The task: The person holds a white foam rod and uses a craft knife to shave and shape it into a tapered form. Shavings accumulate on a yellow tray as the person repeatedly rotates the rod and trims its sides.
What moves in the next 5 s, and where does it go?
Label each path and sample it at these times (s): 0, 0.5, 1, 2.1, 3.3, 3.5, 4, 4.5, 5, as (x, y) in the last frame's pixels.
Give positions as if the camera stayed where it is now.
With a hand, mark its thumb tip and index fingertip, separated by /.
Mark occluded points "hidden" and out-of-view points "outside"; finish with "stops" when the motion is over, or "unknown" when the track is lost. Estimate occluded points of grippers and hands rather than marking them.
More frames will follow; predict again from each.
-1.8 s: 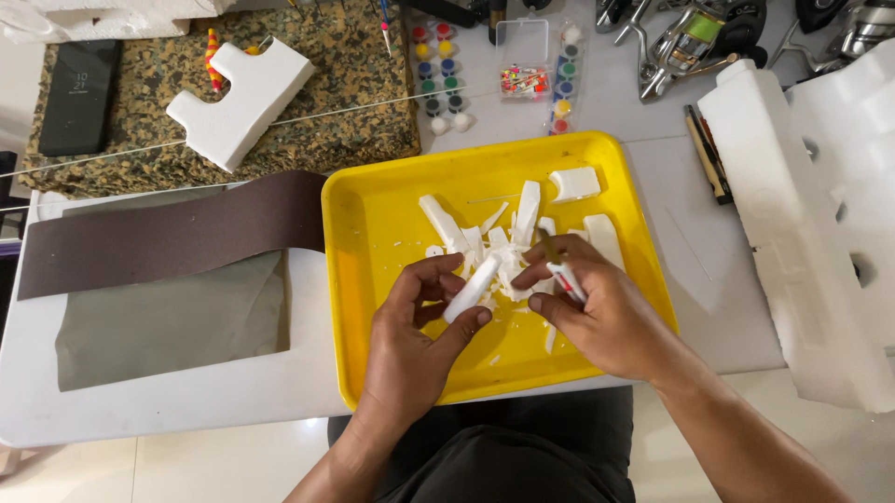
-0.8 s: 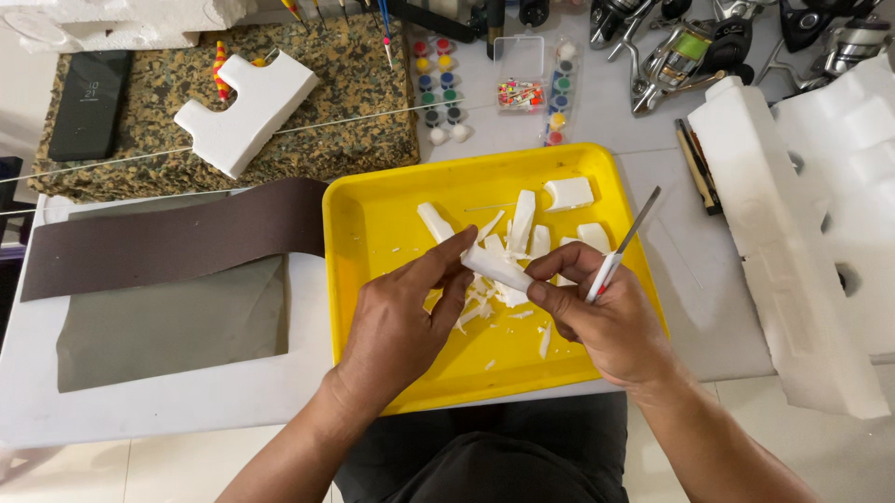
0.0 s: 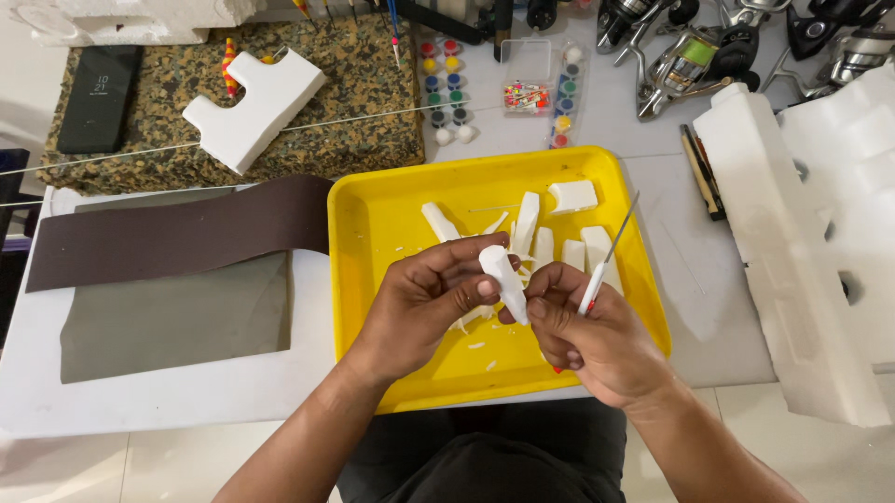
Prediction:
tapered white foam rod: (505, 284) (500, 286) (498, 296) (517, 298) (500, 280) (515, 294) (501, 281) stops
white and red craft knife: (596, 284) (589, 287) (535, 268) (525, 258) (535, 285) (528, 271) (528, 283) (522, 276) (533, 290)
left hand: (500, 288)/(506, 240) (483, 260)/(497, 229) (480, 266)/(489, 243) (492, 265)/(496, 260) (474, 246)/(481, 230) (494, 262)/(500, 244) (477, 246)/(486, 229) stops
right hand: (527, 303)/(523, 293) (521, 315)/(518, 301) (555, 264)/(534, 278) (537, 248)/(521, 260) (548, 272)/(534, 293) (539, 264)/(527, 280) (541, 271)/(529, 293) (535, 266)/(519, 284) (545, 279)/(529, 299)

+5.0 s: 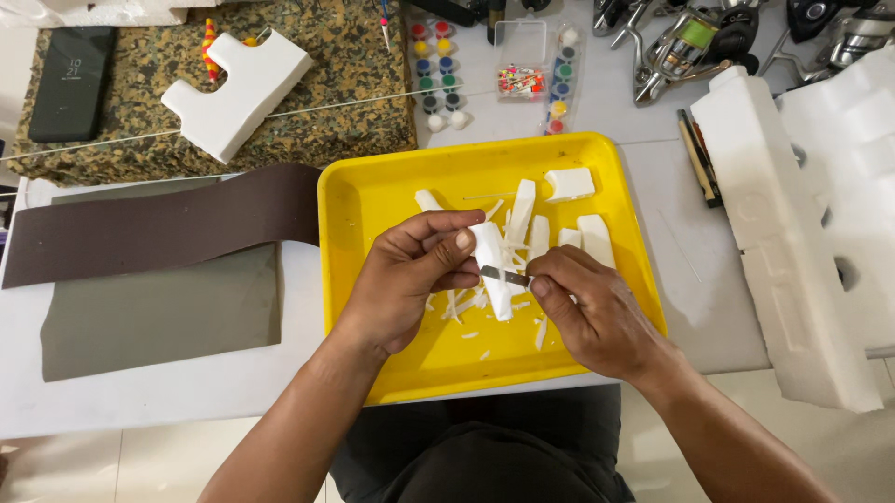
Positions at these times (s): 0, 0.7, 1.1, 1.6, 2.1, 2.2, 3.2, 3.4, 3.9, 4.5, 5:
tapered white foam rod: (492, 271) (480, 254) (471, 246) (490, 250) (490, 269) (492, 271) (489, 269) (487, 267) (494, 273) (484, 266) (482, 262)
white and red craft knife: (529, 281) (519, 290) (528, 300) (548, 258) (523, 254) (508, 255) (502, 262) (508, 270) (505, 270) (520, 283) (510, 287)
left hand: (468, 237)/(475, 220) (459, 227)/(464, 209) (443, 218)/(450, 201) (468, 231)/(475, 212) (470, 239)/(477, 217) (473, 241)/(481, 220) (470, 242)/(478, 217) (468, 239)/(476, 214) (477, 243)/(484, 219) (463, 239)/(471, 216) (464, 236)/(469, 215)
right hand: (540, 269)/(524, 290) (536, 281)/(519, 299) (541, 290)/(523, 303) (502, 292)/(502, 265) (538, 251)/(520, 260) (516, 253)/(509, 265) (515, 253)/(509, 276) (523, 261)/(517, 285) (517, 262)/(513, 285) (532, 272)/(525, 295) (524, 277)/(522, 303)

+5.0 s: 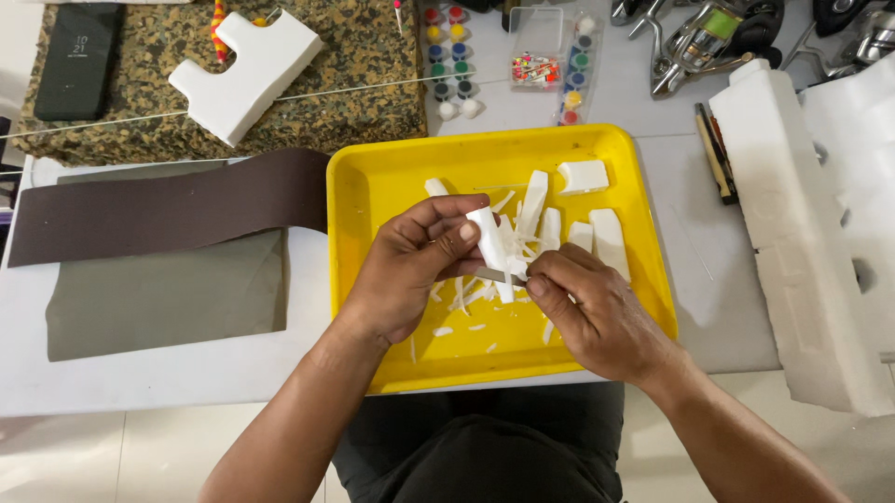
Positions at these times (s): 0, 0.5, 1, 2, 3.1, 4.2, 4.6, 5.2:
tapered white foam rod: (492, 254) (494, 254) (480, 243) (498, 261) (493, 252) (488, 244) (479, 237) (499, 260)
white and red craft knife: (520, 281) (511, 283) (546, 277) (509, 246) (527, 277) (528, 280) (521, 288) (506, 244)
left hand: (475, 228)/(480, 206) (478, 228)/(484, 207) (462, 215)/(467, 194) (478, 228)/(488, 207) (472, 224)/(481, 202) (472, 217)/(478, 199) (458, 210)/(467, 195) (481, 230)/(490, 210)
right hand: (535, 270)/(532, 297) (522, 274)/(525, 298) (556, 270)/(553, 292) (524, 236)/(521, 265) (541, 267)/(535, 294) (536, 273)/(535, 297) (530, 278)/(532, 302) (525, 239)/(523, 267)

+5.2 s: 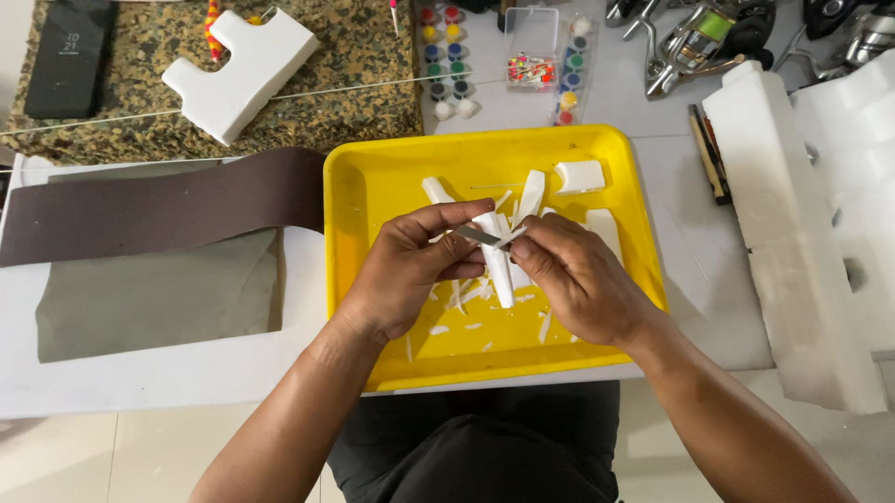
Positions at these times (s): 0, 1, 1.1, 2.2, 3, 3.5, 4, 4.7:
tapered white foam rod: (496, 260) (491, 254) (491, 253) (476, 237) (495, 263) (500, 273) (494, 269) (493, 265)
white and red craft knife: (503, 245) (512, 271) (519, 276) (530, 295) (510, 238) (508, 238) (519, 257) (505, 268)
left hand: (478, 230)/(488, 210) (473, 223)/(480, 207) (472, 224)/(479, 209) (455, 210)/(461, 193) (473, 233)/(485, 208) (486, 244)/(496, 218) (478, 242)/(486, 214) (478, 236)/(486, 211)
right hand: (523, 239)/(520, 267) (520, 263)/(529, 292) (528, 269)/(530, 294) (537, 288)/(539, 305) (523, 236)/(519, 261) (523, 235)/(516, 257) (533, 257)/(527, 280) (517, 265)/(515, 286)

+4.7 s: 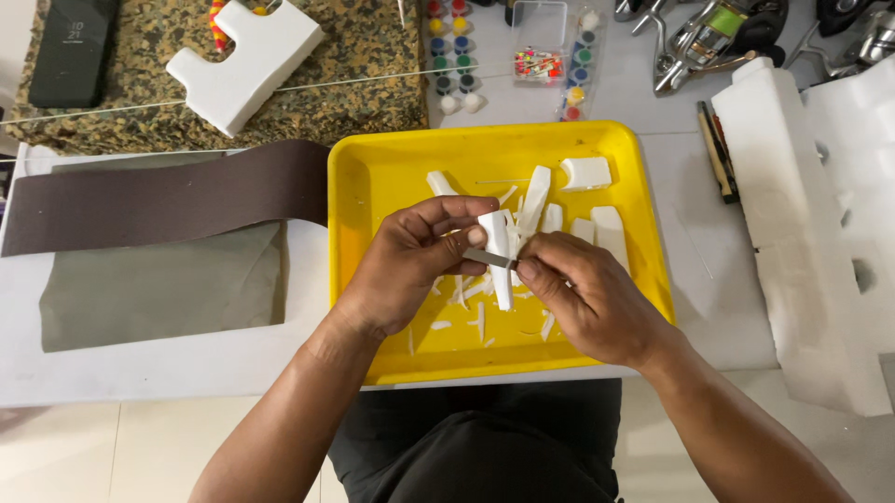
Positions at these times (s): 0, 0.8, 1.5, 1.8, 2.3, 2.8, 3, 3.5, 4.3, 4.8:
tapered white foam rod: (498, 261) (492, 246) (499, 209) (496, 226) (538, 292) (493, 256) (488, 251) (515, 244) (492, 262) (469, 260)
white and red craft knife: (510, 264) (523, 290) (593, 262) (611, 245) (588, 250) (596, 260) (590, 259) (584, 223) (581, 258) (563, 277)
left hand: (483, 232)/(491, 206) (478, 221)/(482, 195) (458, 220)/(458, 179) (458, 254)/(448, 213) (530, 314)/(522, 291) (483, 252)/(485, 210) (470, 240)/(484, 205) (501, 250)/(503, 200) (482, 295)/(483, 253) (459, 292)/(460, 253)
right hand: (522, 261)/(520, 282) (532, 284)/(529, 305) (559, 276)/(565, 271) (562, 259)/(558, 234) (546, 260)/(519, 261) (545, 255)/(536, 255) (542, 274)/(535, 264) (526, 246)/(512, 213) (595, 275)/(578, 251) (565, 291)/(558, 265)

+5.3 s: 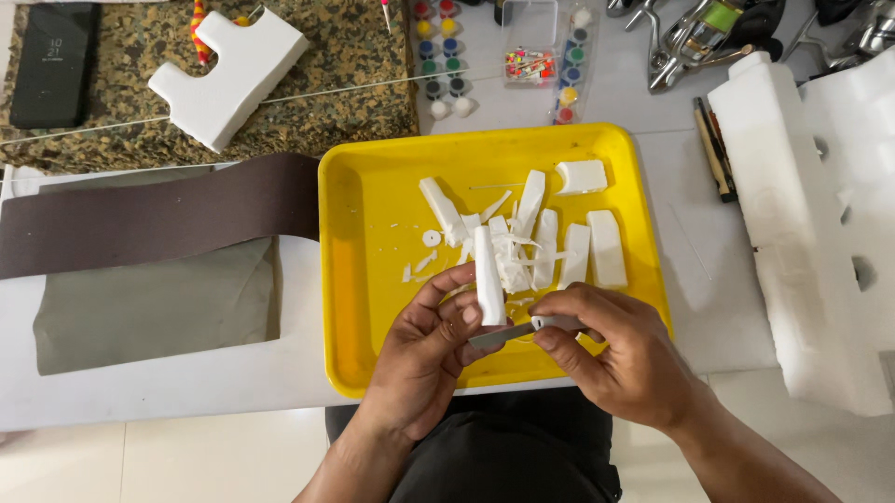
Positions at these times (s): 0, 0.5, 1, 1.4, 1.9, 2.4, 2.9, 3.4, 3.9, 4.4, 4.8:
white and red craft knife: (545, 323) (532, 319) (533, 321) (531, 322) (531, 321) (531, 312) (532, 306) (531, 296) (531, 313) (537, 300) (535, 290)
right hand: (539, 339)/(540, 317) (518, 334)/(528, 313) (516, 335)/(528, 319) (520, 334)/(528, 317) (516, 337)/(526, 320) (519, 326)/(529, 309) (521, 322)/(528, 303) (520, 311)/(522, 299) (514, 332)/(523, 312) (528, 311)/(535, 307) (529, 299)/(533, 298)

